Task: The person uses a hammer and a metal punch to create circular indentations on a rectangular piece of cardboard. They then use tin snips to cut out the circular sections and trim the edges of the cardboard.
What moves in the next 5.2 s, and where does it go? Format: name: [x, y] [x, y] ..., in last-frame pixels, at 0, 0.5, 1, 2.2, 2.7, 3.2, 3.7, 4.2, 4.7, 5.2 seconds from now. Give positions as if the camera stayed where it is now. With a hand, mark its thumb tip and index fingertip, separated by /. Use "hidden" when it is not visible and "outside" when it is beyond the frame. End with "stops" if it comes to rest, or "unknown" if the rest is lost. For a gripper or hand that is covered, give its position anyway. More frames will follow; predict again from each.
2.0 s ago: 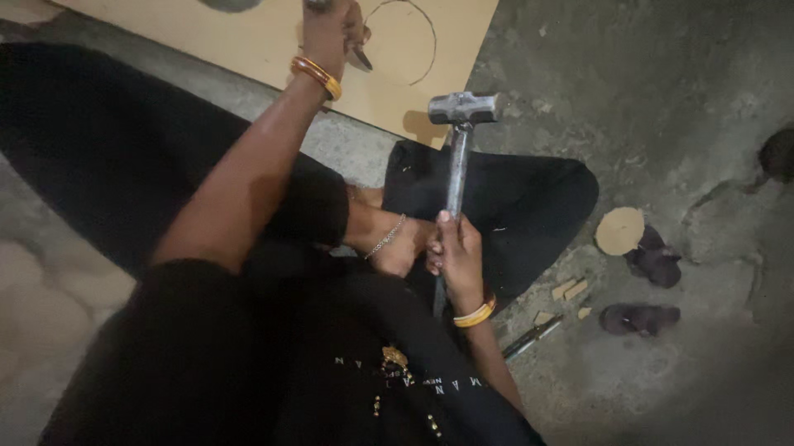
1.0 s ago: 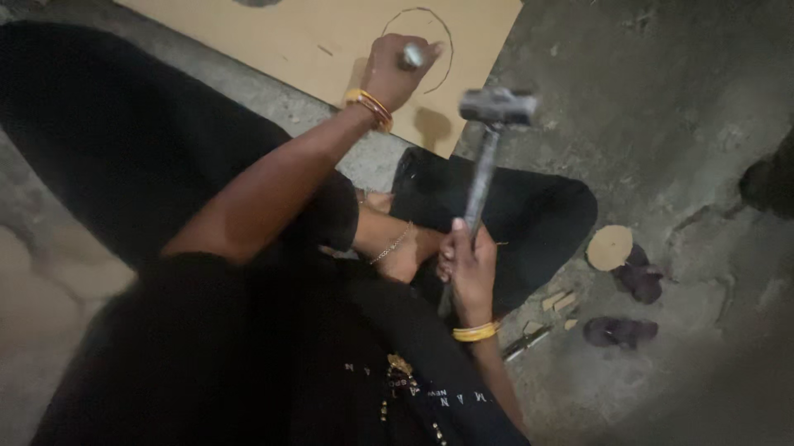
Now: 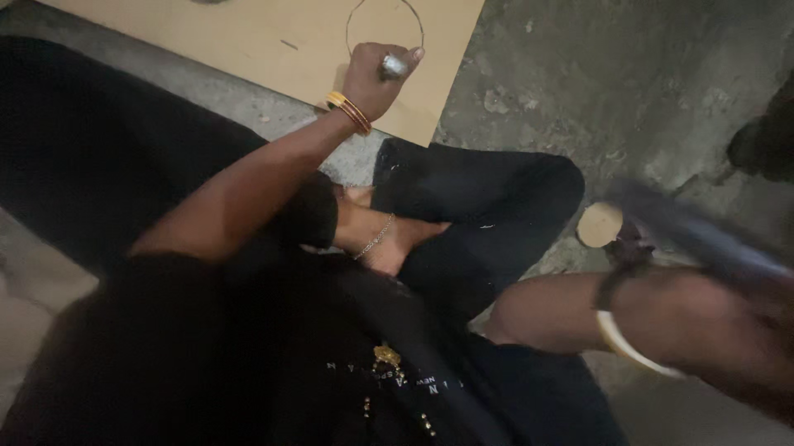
steel sledge hammer: [707, 238] [446, 183] [533, 160] [491, 188] [540, 161] [602, 241] [506, 188] [610, 82] [564, 64] [597, 246]
metal punch chisel: [392, 67] [380, 34] [359, 46] [375, 40] [397, 54] [425, 67] [392, 142] [304, 148] stops
cardboard sheet with round holes: [254, 35] [254, 35] [254, 35] [254, 35] [254, 35] [254, 35] [254, 35] outside outside [407, 40]
tin snips with teal handles: [521, 331] [521, 331] [521, 331] [521, 331] [521, 331] [521, 331] [521, 331] [521, 331] [510, 332] [502, 332]
left hand: [421, 53]/[401, 75] [408, 34]/[400, 37] [373, 10]/[362, 29] outside/[371, 27] [408, 29]/[398, 62] [436, 48]/[431, 62] [393, 140]/[391, 122] [222, 61]/outside [280, 54]/outside [266, 111]/[268, 24]
right hand: [780, 314]/outside [430, 236]/[423, 245] [476, 227]/[469, 237] [448, 231]/[443, 246] [477, 223]/[469, 237] [550, 215]/[532, 227] [474, 214]/[464, 235] [505, 151]/[481, 175] [534, 104]/[529, 105] [543, 283]/[561, 279]

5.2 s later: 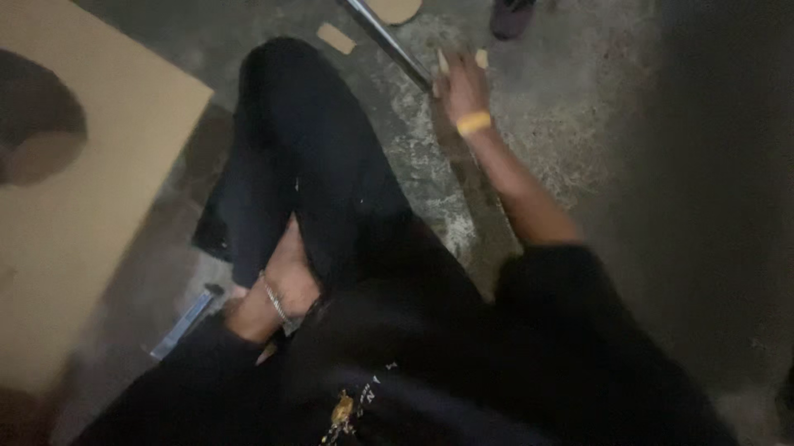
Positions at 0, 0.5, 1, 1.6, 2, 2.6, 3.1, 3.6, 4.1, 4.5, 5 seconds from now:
cardboard sheet with round holes: [62, 198] [161, 242] [157, 266] [138, 251] [138, 251] [138, 251] [153, 245] [173, 232] [167, 232] [173, 232] [184, 233]
tin snips with teal handles: [466, 156] [475, 152] [452, 142] [356, 193] [343, 213] [349, 213] [405, 187] [411, 195] [407, 191] stops
left hand: [152, 322]/[54, 308] [290, 283]/[206, 268] [301, 267]/[198, 220] [309, 196]/[323, 207] [307, 224]/[301, 218] [313, 216]/[309, 219] [266, 223]/[212, 228] [314, 221]/[240, 227] [307, 222]/[233, 229] [310, 225]/[238, 230] [321, 230]/[248, 231]
right hand: [437, 76]/[440, 52] [481, 187]/[494, 176] [448, 195]/[433, 190] [407, 239]/[374, 199] [397, 254]/[363, 208] [402, 254]/[371, 218] [448, 233]/[424, 229] [447, 237]/[425, 234] [435, 235]/[416, 236] [410, 228]/[417, 230] [419, 233]/[416, 231]

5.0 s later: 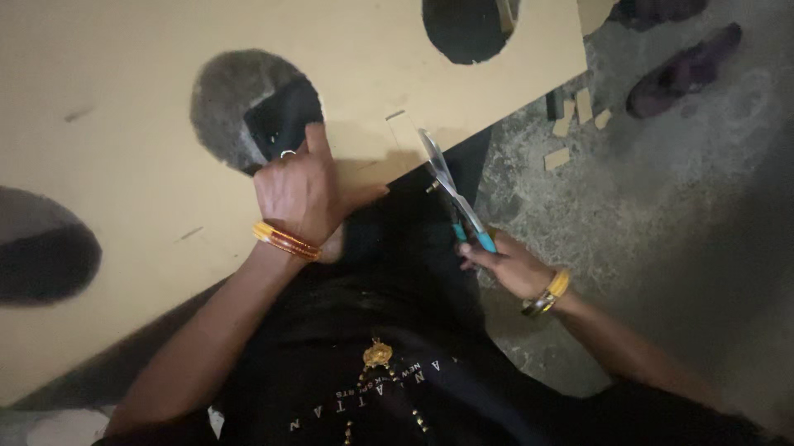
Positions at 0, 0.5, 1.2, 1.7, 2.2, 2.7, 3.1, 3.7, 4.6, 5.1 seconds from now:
cardboard sheet with round holes: [257, 114] [253, 117] [263, 131] [260, 143] [258, 145] [257, 160] [251, 129] [258, 103] [263, 122] [266, 111]
left hand: [383, 192]/[317, 151] [382, 190]/[313, 151] [388, 203]/[322, 165] [389, 211]/[318, 172] [389, 210]/[319, 171] [386, 222]/[318, 181] [381, 197]/[310, 155] [386, 168]/[323, 131] [391, 195]/[324, 152] [395, 186]/[331, 143]
right hand: [462, 248]/[457, 243] [454, 233]/[454, 218] [454, 231]/[456, 217] [460, 233]/[466, 247] [455, 225]/[465, 235] [458, 228]/[477, 250] [458, 238]/[459, 240] [452, 233]/[459, 246] [446, 241]/[458, 253] [450, 229]/[464, 244]

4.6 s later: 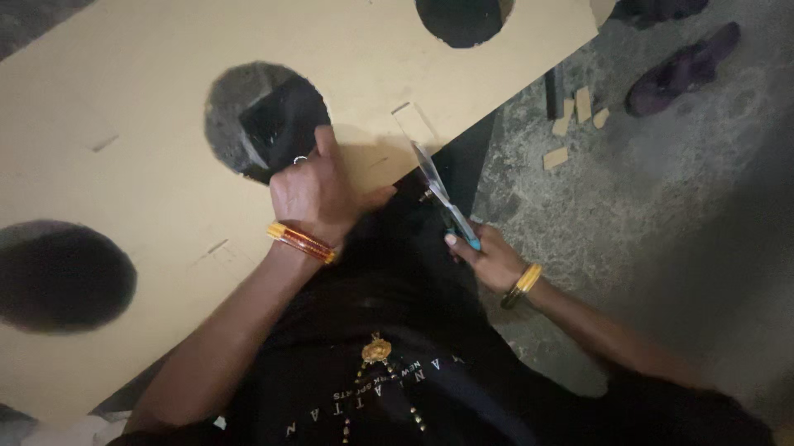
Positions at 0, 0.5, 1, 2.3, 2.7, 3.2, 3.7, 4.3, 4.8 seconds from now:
cardboard sheet with round holes: [267, 124] [271, 113] [286, 135] [277, 161] [276, 172] [283, 172] [145, 108] [243, 182] [286, 114]
tin snips with teal handles: [444, 198] [446, 185] [445, 192] [442, 193] [441, 198] [443, 199] [400, 226] [423, 256] [389, 242]
left hand: [393, 194]/[328, 153] [397, 185]/[334, 144] [403, 204]/[343, 161] [401, 216]/[335, 174] [398, 225]/[336, 190] [407, 228]/[342, 188] [338, 169]/[242, 130] [380, 243]/[308, 196] [354, 182]/[279, 104]
right hand: [446, 237]/[457, 248] [450, 225]/[463, 239] [446, 227]/[457, 232] [444, 225]/[460, 228] [446, 233]/[464, 250] [440, 221]/[444, 213] [433, 248]/[454, 212] [475, 152]/[465, 132] [450, 277]/[454, 245]

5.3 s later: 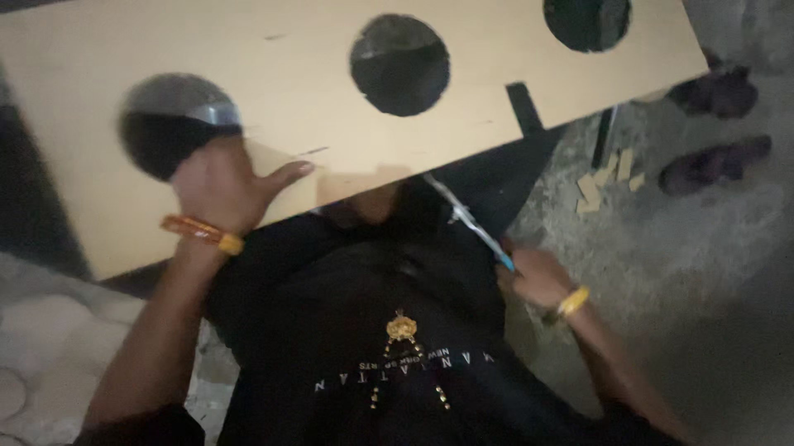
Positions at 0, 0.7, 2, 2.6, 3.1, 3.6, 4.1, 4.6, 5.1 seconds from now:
cardboard sheet with round holes: [391, 74] [500, 55] [493, 64] [508, 65] [489, 73] [493, 76] [505, 73] [503, 45] [498, 56]
tin snips with teal handles: [469, 221] [501, 219] [497, 203] [512, 210] [494, 198] [500, 202] stops
left hand: [307, 175]/[244, 184] [452, 105]/[392, 97] [448, 127]/[391, 114] [458, 141]/[400, 127] [447, 142]/[396, 129] [448, 158]/[396, 149] [450, 149]/[401, 138] [470, 98]/[415, 91] [472, 110]/[420, 104]
right hand: [498, 265]/[500, 252] [489, 291]/[478, 274] [479, 245]/[482, 246] [491, 246]/[486, 266] [477, 232]/[483, 244] [482, 243]/[489, 265] [477, 230]/[486, 246] [482, 244]/[486, 254] [486, 242]/[484, 262]

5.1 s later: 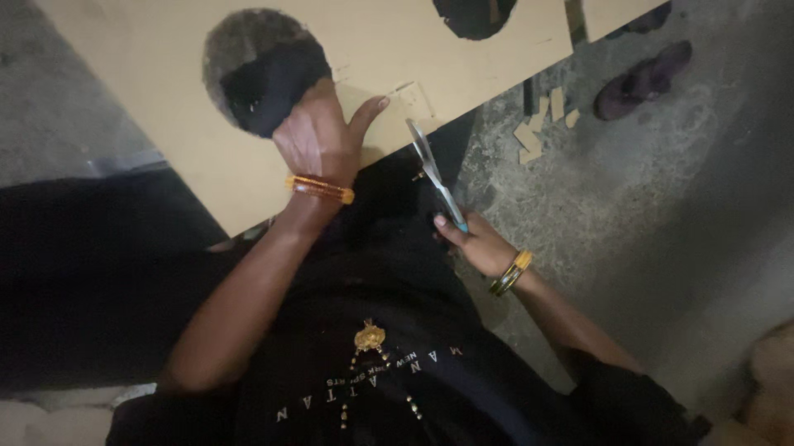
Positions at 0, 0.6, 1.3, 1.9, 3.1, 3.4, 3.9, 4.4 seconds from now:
cardboard sheet with round holes: [397, 43] [402, 54] [408, 57] [416, 60] outside outside outside [174, 70]
tin snips with teal handles: [438, 181] [435, 181] [437, 179] [448, 179] [458, 204] [455, 196] [442, 210] [433, 201]
left hand: [387, 102]/[335, 107] [392, 110]/[339, 114] [397, 131]/[348, 136] [402, 141]/[354, 143] [475, 60]/[434, 25] [365, 3]/outside outside [304, 100]/[241, 91]
right hand: [437, 218]/[441, 235] [430, 212]/[439, 211] [434, 213]/[448, 223] [444, 212]/[455, 223] [438, 201]/[447, 195] [437, 211]/[451, 211] [438, 241]/[439, 217] [439, 240]/[443, 235]

